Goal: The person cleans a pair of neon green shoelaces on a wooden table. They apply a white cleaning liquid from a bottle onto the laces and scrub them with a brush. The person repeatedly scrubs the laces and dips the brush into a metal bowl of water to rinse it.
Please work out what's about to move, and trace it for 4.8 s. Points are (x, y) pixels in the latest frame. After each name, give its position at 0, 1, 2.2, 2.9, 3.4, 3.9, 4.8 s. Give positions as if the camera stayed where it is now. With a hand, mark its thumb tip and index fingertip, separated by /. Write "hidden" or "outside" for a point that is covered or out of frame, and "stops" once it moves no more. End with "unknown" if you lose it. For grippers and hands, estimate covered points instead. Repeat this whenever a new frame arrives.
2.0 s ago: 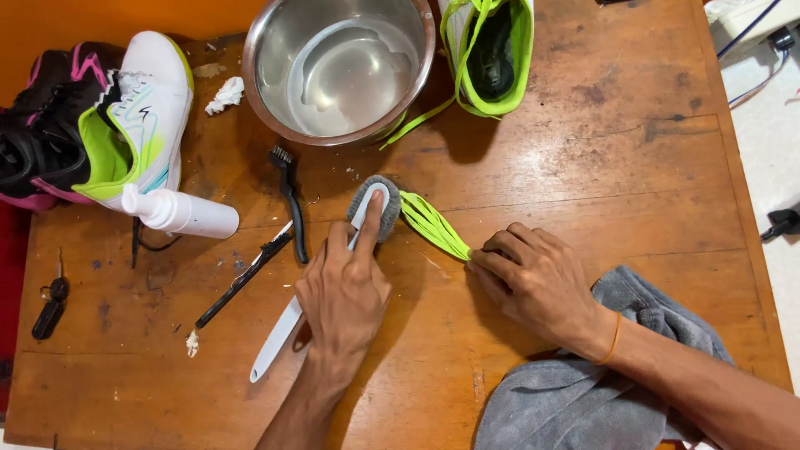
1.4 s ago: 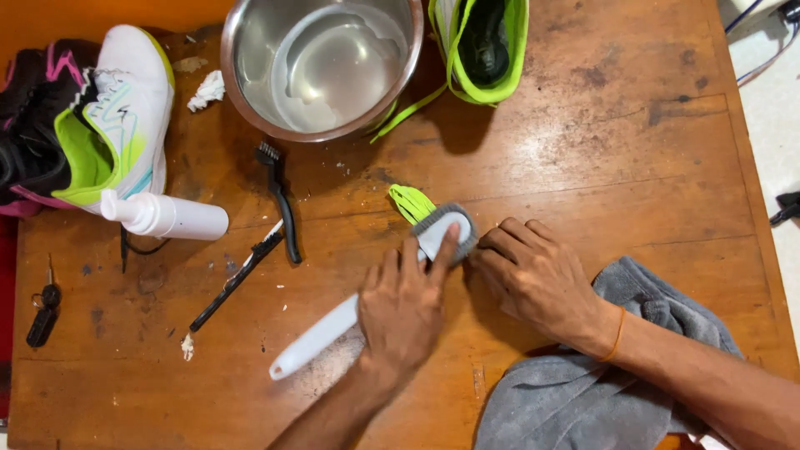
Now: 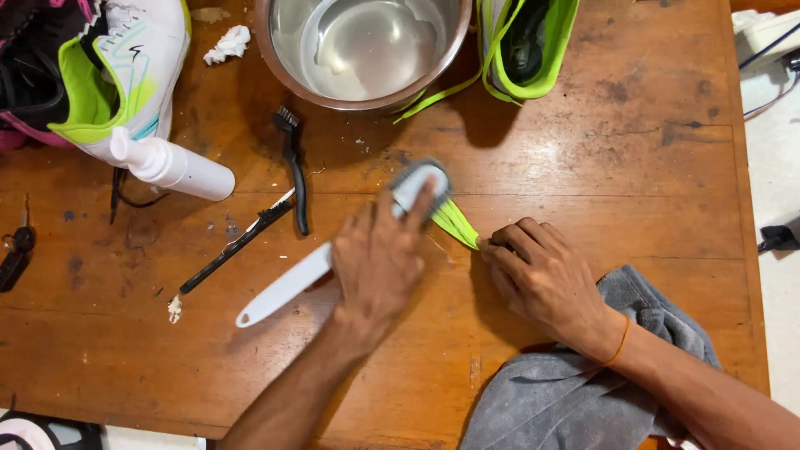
white-handled scrub brush with grey bristles: (348, 247) (378, 271) (369, 260) (383, 266) (340, 235) (388, 274) (339, 249)
bundle of neon green shoelaces: (455, 222) (439, 203) (450, 220) (438, 203) (453, 219) (441, 209) (465, 223)
left hand: (410, 241)/(440, 191) (428, 260)/(456, 211) (411, 244)/(449, 203) (423, 267)/(459, 214) (400, 235)/(426, 172) (435, 249)/(475, 209) (393, 242)/(425, 204)

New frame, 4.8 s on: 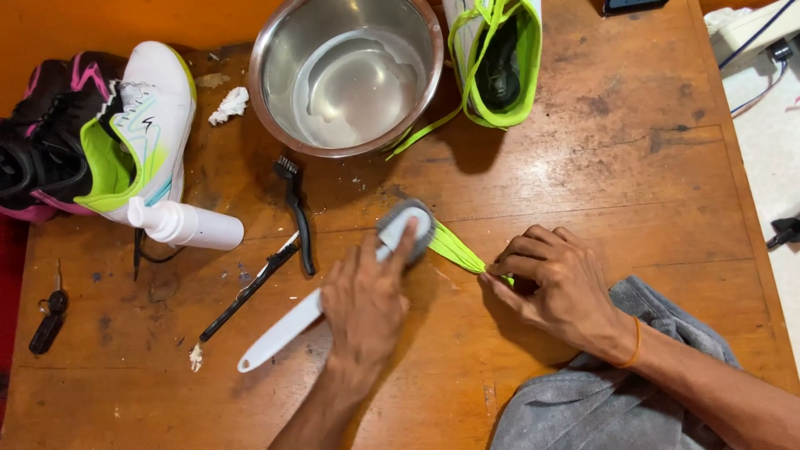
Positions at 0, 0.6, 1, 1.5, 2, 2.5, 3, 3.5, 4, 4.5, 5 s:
white-handled scrub brush with grey bristles: (340, 286) (327, 280) (331, 288) (380, 292) (351, 278) (363, 281) (349, 276) (353, 280) (328, 292) (327, 283) (320, 277)
bundle of neon green shoelaces: (459, 249) (452, 241) (453, 241) (444, 244) (454, 247) (454, 250) (455, 246) (453, 250) (438, 248) (415, 225) (446, 253)
left hand: (392, 275)/(418, 235) (377, 270)/(399, 224) (382, 279)/(407, 235) (417, 269)/(445, 232) (405, 259)/(426, 217) (406, 264)/(433, 223) (406, 258)/(429, 219) (400, 254)/(427, 216) (365, 257)/(376, 210) (361, 251)/(363, 214) (351, 242)/(354, 211)
right hand: (488, 277)/(493, 280) (489, 276)/(493, 277) (489, 277)/(492, 278) (488, 280)/(493, 280) (489, 277)/(492, 278) (488, 278)/(492, 280) (488, 276)/(492, 278) (488, 278)/(492, 279) (479, 271)/(485, 263) (420, 235)/(430, 226) (408, 240)/(415, 231)

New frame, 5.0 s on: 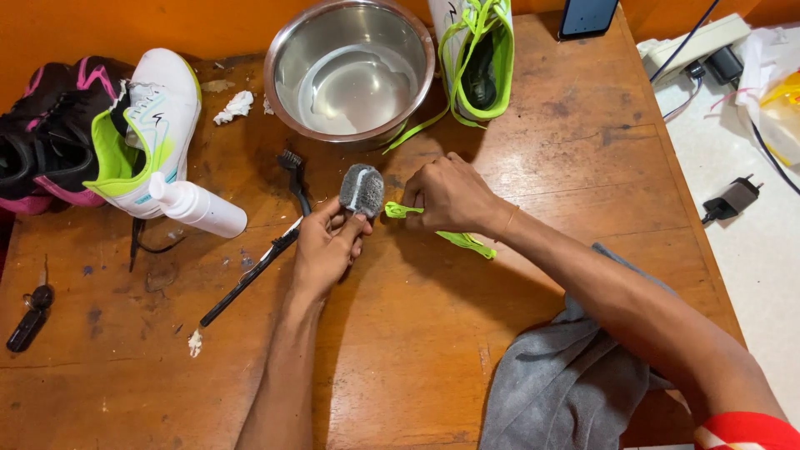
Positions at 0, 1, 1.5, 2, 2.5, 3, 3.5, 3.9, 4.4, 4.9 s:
white-handled scrub brush with grey bristles: (329, 254) (340, 253) (346, 248) (394, 291) (359, 260) (375, 265) (355, 252) (351, 256) (390, 273) (355, 255)
bundle of neon green shoelaces: (444, 231) (449, 236) (451, 235) (442, 228) (463, 234) (464, 236) (456, 230) (455, 230) (445, 228) (454, 230)
left hand: (358, 219)/(360, 194) (367, 222)/(364, 197) (369, 222)/(368, 191) (442, 280)/(465, 222) (409, 246)/(431, 199) (418, 254)/(447, 205) (403, 241)/(425, 195) (402, 230)/(425, 189) (435, 245)/(457, 208) (411, 234)/(430, 197)
right hand: (410, 220)/(415, 212) (473, 224)/(456, 243) (478, 266)/(483, 243) (481, 259)/(485, 252) (491, 257)/(495, 262) (494, 260)/(498, 264) (492, 261)/(495, 263) (493, 259)/(500, 261) (495, 260)/(499, 263) (493, 259)/(494, 259)

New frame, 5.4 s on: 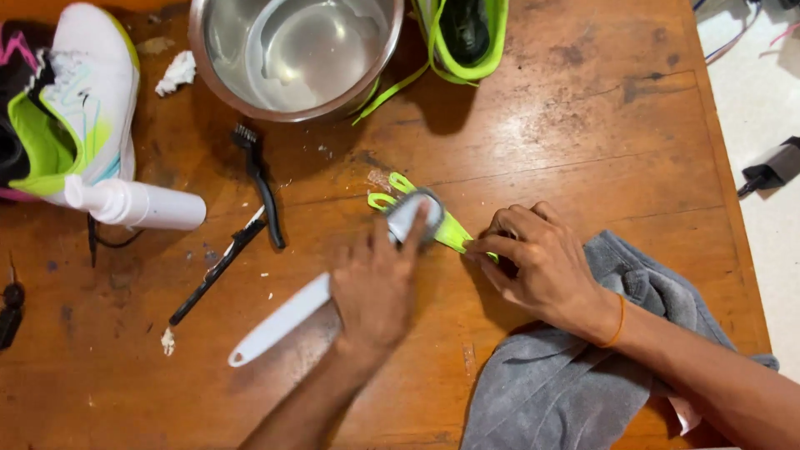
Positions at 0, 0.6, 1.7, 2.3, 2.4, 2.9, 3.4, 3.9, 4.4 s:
white-handled scrub brush with grey bristles: (341, 279) (361, 294) (314, 235) (356, 284) (312, 242) (353, 273) (331, 246) (374, 291) (344, 268)
bundle of neon green shoelaces: (442, 228) (419, 209) (435, 215) (420, 211) (439, 213) (431, 215) (449, 225) (419, 211) (445, 229)
left hand: (394, 252)/(418, 200) (409, 262)/(435, 213) (371, 223)/(390, 169) (405, 257)/(432, 205) (366, 228)/(392, 179) (408, 250)/(440, 207) (388, 231)/(416, 185) (426, 263)/(456, 212) (412, 241)/(438, 197)
right hand: (479, 252)/(480, 254) (479, 255)/(480, 256) (478, 254)/(480, 256) (477, 253)/(482, 253) (479, 254)/(483, 255) (478, 258)/(485, 260) (484, 260)/(487, 260) (489, 265)/(507, 246) (488, 263)/(512, 243)

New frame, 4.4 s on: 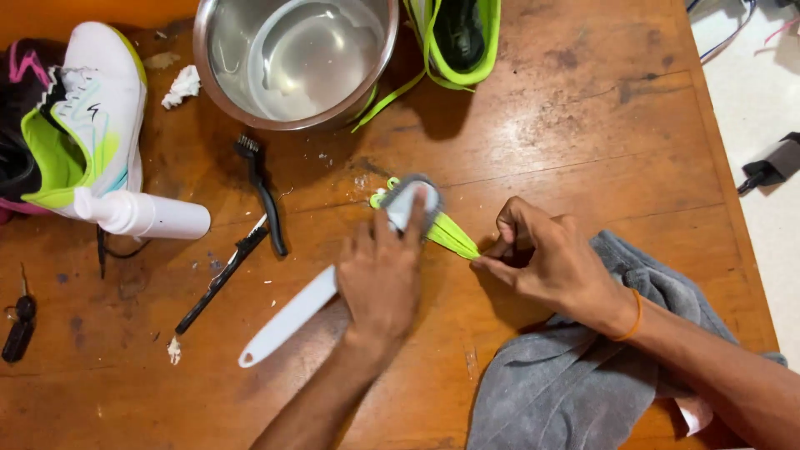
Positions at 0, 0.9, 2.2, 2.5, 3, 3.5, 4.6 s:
white-handled scrub brush with grey bristles: (344, 271) (315, 251) (303, 256) (222, 122) (231, 68) (248, 78) (162, 112)
left hand: (411, 243)/(437, 198) (368, 226)/(390, 174) (326, 220)/(326, 143) (281, 80)/(300, 28) (284, 61)/(289, 54) (300, 60)/(297, 47) (253, 120)/(260, 73)
right hand: (489, 264)/(512, 244) (493, 269)/(514, 254) (477, 237)/(481, 228) (472, 258)/(475, 239) (471, 275)/(471, 260) (474, 278)/(471, 260) (477, 274)/(474, 254)

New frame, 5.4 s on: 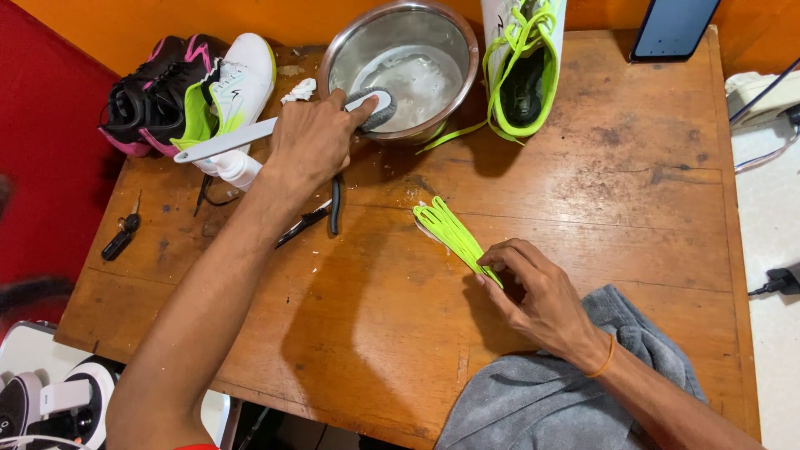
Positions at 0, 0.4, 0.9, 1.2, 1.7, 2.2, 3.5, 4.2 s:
white-handled scrub brush with grey bristles: (288, 126) (269, 98) (264, 80) (236, 67) (258, 106) (264, 109) (327, 155) (329, 159)
left hand: (347, 138)/(367, 108) (350, 114)/(350, 104) (338, 95)/(318, 125) (345, 129)/(307, 101) (324, 128)/(344, 78) (305, 107)/(336, 68) (337, 141)/(312, 102) (433, 243)/(454, 210)
right hand: (483, 278)/(482, 264) (480, 277)/(483, 262) (482, 278)/(483, 264) (479, 279)/(483, 268) (480, 276)/(483, 267) (478, 275)/(482, 267) (480, 274)/(480, 258) (471, 283)/(494, 225)

